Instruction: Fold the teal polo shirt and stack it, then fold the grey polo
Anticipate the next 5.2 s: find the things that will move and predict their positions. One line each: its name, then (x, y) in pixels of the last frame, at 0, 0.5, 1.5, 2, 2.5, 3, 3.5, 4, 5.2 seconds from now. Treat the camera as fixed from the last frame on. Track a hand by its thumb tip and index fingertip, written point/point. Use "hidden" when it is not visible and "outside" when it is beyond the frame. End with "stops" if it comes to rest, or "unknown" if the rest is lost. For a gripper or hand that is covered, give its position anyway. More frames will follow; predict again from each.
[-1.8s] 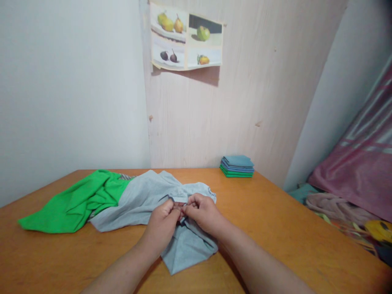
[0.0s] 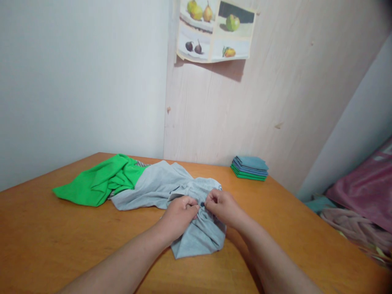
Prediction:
left hand: (201, 207)/(200, 211) (200, 198)/(195, 203) (194, 202)/(189, 205) (193, 204)/(189, 205) (194, 209)/(193, 206) (195, 212)/(193, 210) (196, 200)/(195, 202) (195, 206)/(197, 199) (196, 210)/(194, 206)
right hand: (208, 205)/(210, 207) (204, 201)/(207, 203) (196, 202)/(201, 203) (198, 201)/(202, 203) (200, 205)/(203, 208) (202, 206)/(205, 210) (197, 205)/(199, 207) (196, 205)/(200, 201) (196, 205)/(201, 200)

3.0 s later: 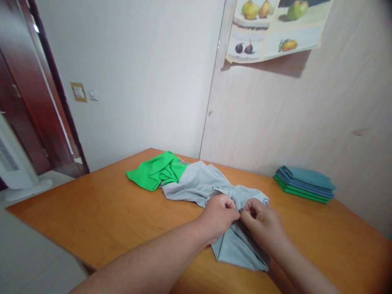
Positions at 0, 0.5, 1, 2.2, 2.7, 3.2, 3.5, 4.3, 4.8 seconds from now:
grey polo shirt: (217, 193) (215, 193) (214, 192) (214, 192) (215, 192) (217, 194) (218, 193) (220, 200) (228, 210)
left hand: (237, 217)/(235, 215) (239, 205)/(237, 207) (237, 211)/(239, 204) (237, 215)/(235, 211) (237, 211)/(238, 210) (237, 213)/(234, 220) (245, 216)/(243, 209) (256, 238)/(258, 242) (225, 194)/(224, 196)
right hand: (243, 213)/(246, 218) (239, 211)/(240, 213) (237, 210)/(241, 207) (239, 210)/(243, 206) (243, 208)/(247, 205) (268, 196)/(273, 192) (260, 197)/(262, 192) (247, 214)/(245, 203) (271, 195)/(264, 197)

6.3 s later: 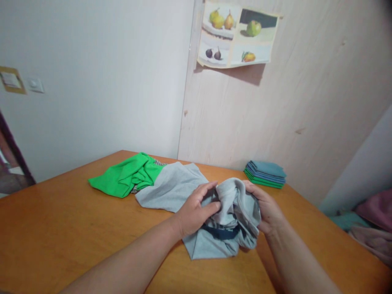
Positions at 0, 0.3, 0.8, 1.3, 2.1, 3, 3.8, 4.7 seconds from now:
grey polo shirt: (208, 211) (208, 209) (209, 209) (237, 213) (216, 210) (226, 210) (215, 202) (208, 214)
bright green shirt: (127, 175) (127, 175) (127, 175) (126, 175) (114, 172) (110, 171) stops
left hand: (220, 206)/(220, 186) (211, 191)/(210, 198) (206, 192)/(208, 192) (159, 172)/(161, 167) (140, 171)/(136, 165) (191, 190)/(191, 196) (217, 193)/(216, 198) (197, 185)/(204, 192)
right hand: (243, 185)/(243, 188) (243, 184)/(242, 188) (250, 183)/(250, 186) (285, 177)/(275, 180) (225, 213)/(228, 202) (279, 183)/(279, 182) (271, 179)/(271, 180) (253, 185)/(244, 192)

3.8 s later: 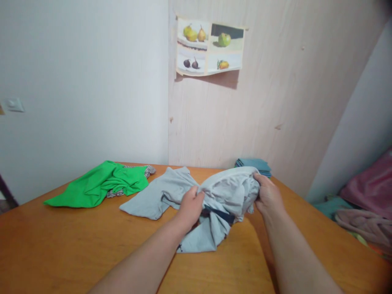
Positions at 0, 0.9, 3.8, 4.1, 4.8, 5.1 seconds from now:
grey polo shirt: (203, 203) (192, 214) (178, 280) (217, 230) (196, 197) (196, 198)
left hand: (204, 194)/(203, 199) (180, 188)/(189, 194) (84, 257)/(81, 264) (152, 161)/(152, 160) (173, 235)/(185, 219) (184, 213)/(187, 214)
right hand: (253, 174)/(253, 175) (235, 182)/(229, 190) unknown

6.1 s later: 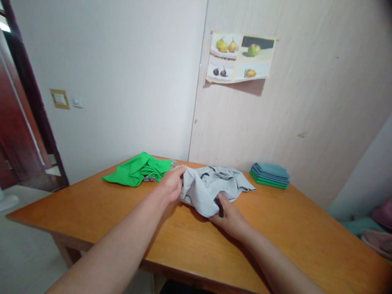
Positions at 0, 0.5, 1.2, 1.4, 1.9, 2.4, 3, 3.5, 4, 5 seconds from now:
grey polo shirt: (209, 188) (206, 183) (210, 228) (219, 225) (219, 226) (223, 231) (219, 237) (216, 226) (222, 219) (222, 211)
left hand: (190, 167)/(189, 171) (175, 142)/(183, 142) (178, 182)/(173, 187) (200, 207)/(199, 201) (196, 220)/(197, 207) (194, 233)/(196, 218) (183, 193)/(177, 191) (173, 171)/(173, 173) (191, 171)/(189, 172) (204, 162)/(201, 158)
right hand: (212, 216)/(213, 196) (210, 206)/(213, 206) (279, 202)/(273, 206) (249, 213)/(245, 208) (267, 231)/(264, 220) (272, 252)/(265, 242) (265, 213)/(266, 213) (280, 196)/(279, 201) (273, 185)/(272, 186) (242, 173)/(244, 169)

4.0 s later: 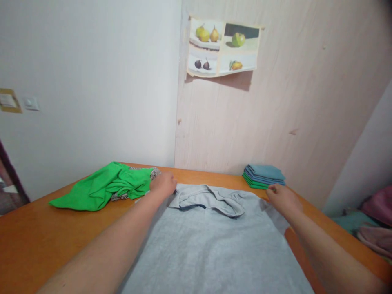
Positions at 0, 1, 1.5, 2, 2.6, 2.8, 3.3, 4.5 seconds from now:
grey polo shirt: (213, 243) (212, 233) (211, 238) (207, 247) (209, 258) (209, 258) (203, 250) (205, 259)
left hand: (174, 182)/(172, 183) (189, 170)/(186, 165) (197, 195)/(195, 194) (191, 200)/(190, 195) (189, 208)/(187, 203) (194, 206)/(189, 203) (196, 203)/(192, 198) (194, 213)/(198, 215)
right hand: (269, 191)/(268, 192) (233, 180)/(236, 175) (246, 180)/(245, 180) (281, 202)/(286, 212) (285, 212)/(287, 212) (253, 197)/(254, 199) (214, 205)/(211, 199) (207, 210)/(209, 213)

